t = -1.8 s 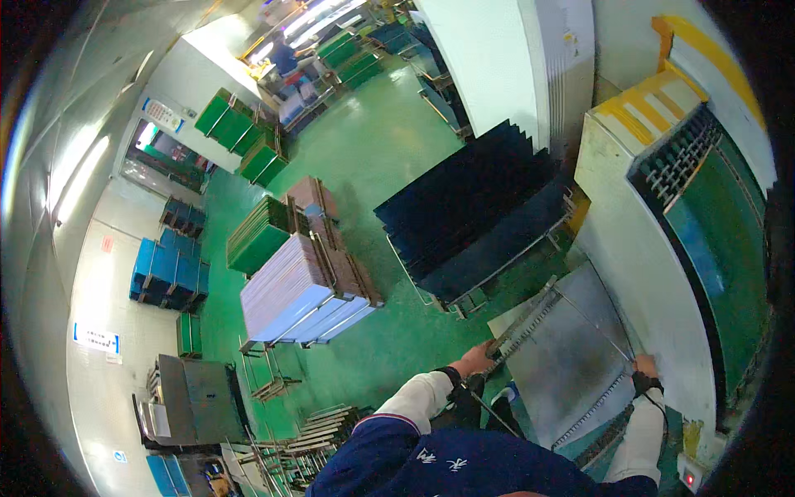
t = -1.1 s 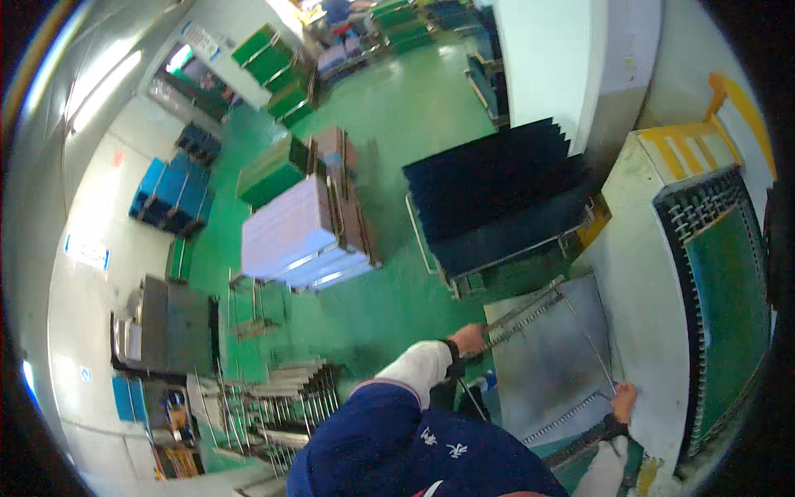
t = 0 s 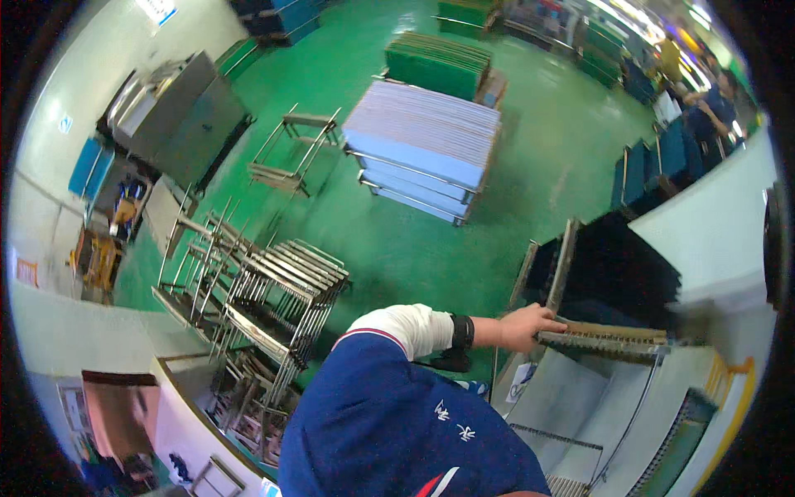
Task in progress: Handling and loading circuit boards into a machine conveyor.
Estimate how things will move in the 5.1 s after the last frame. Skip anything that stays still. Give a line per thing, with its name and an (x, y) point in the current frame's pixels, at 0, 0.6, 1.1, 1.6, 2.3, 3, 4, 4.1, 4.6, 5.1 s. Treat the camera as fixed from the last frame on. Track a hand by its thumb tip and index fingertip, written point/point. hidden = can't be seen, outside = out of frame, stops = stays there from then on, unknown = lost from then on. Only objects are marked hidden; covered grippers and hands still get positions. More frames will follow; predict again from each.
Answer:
empty slotted metal rack: (581, 395) (457, 239) (354, 173) (294, 153) (290, 164) (296, 163) (307, 152) stops
left hand: (532, 339)/(563, 325) (357, 248)/(355, 235) (290, 218)/(285, 212) (261, 185)/(258, 184) (266, 170)/(268, 168) (282, 145)/(285, 150) (340, 78)/(341, 83) (362, 69)/(362, 75) (388, 61)/(388, 74) (393, 66)/(394, 68)
right hand: (582, 448)/(576, 441) (536, 221)/(528, 225) (390, 92)/(390, 101) (301, 63)/(304, 65) (328, 86)/(333, 91) (333, 113)/(333, 120) (429, 92)/(425, 98) (449, 87)/(446, 94) (479, 117)/(491, 116) (487, 112)/(491, 111)

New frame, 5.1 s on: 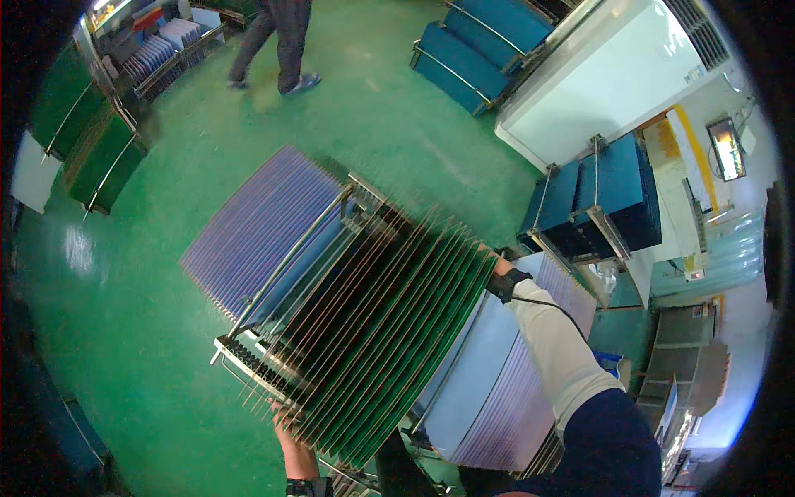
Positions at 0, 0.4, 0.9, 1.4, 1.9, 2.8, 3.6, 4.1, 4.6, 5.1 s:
rack of green circuit boards: (370, 329) (364, 340) (317, 411) (356, 480) (607, 464) (640, 434) (674, 353) (679, 318) (678, 275) (665, 264)
left hand: (278, 404)/(284, 403) (263, 405)/(275, 411) (266, 481)/(276, 472) outside outside (663, 407)/(661, 398) (688, 307)/(682, 306) (687, 277)/(681, 278) (673, 238)/(668, 241) (653, 225)/(648, 231)
right hand: (472, 258)/(467, 249) (478, 271)/(471, 267) (416, 313)/(422, 316) (512, 368)/(500, 360) (654, 413)/(647, 411) (605, 484)/(603, 479) (649, 415)/(645, 410) (665, 377)/(661, 373) (675, 326)/(674, 323) (667, 306)/(664, 303)

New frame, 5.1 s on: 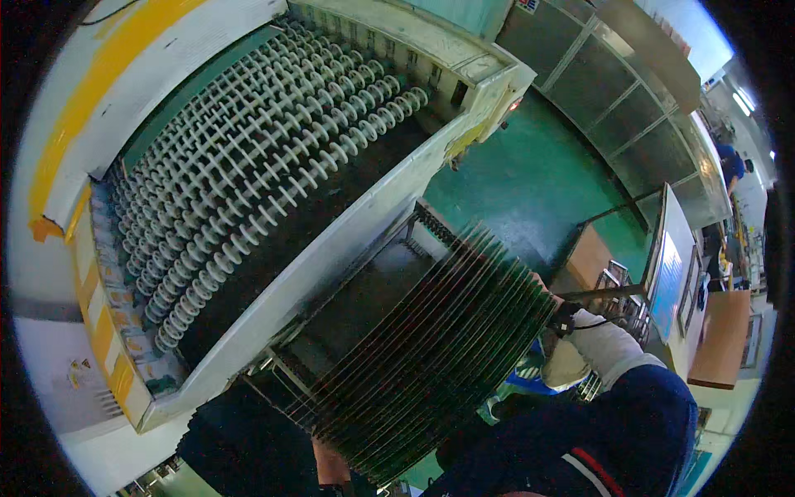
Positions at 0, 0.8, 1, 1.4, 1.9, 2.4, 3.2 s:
single green circuit board: hidden hidden hidden hidden (452, 419) (452, 431) (343, 299)
left hand: (318, 424)/(329, 414) (369, 472)/(365, 463) (414, 472)/(412, 462) (464, 484)/(463, 475) (460, 479)/(459, 472) (435, 488)/(436, 480) (429, 484)/(429, 478)
right hand: (516, 280)/(506, 287) (559, 271)/(554, 271) (545, 352)/(539, 341) (507, 414)/(493, 414) (477, 397)/(470, 393) (477, 391)/(482, 382) (525, 201)/(517, 205)

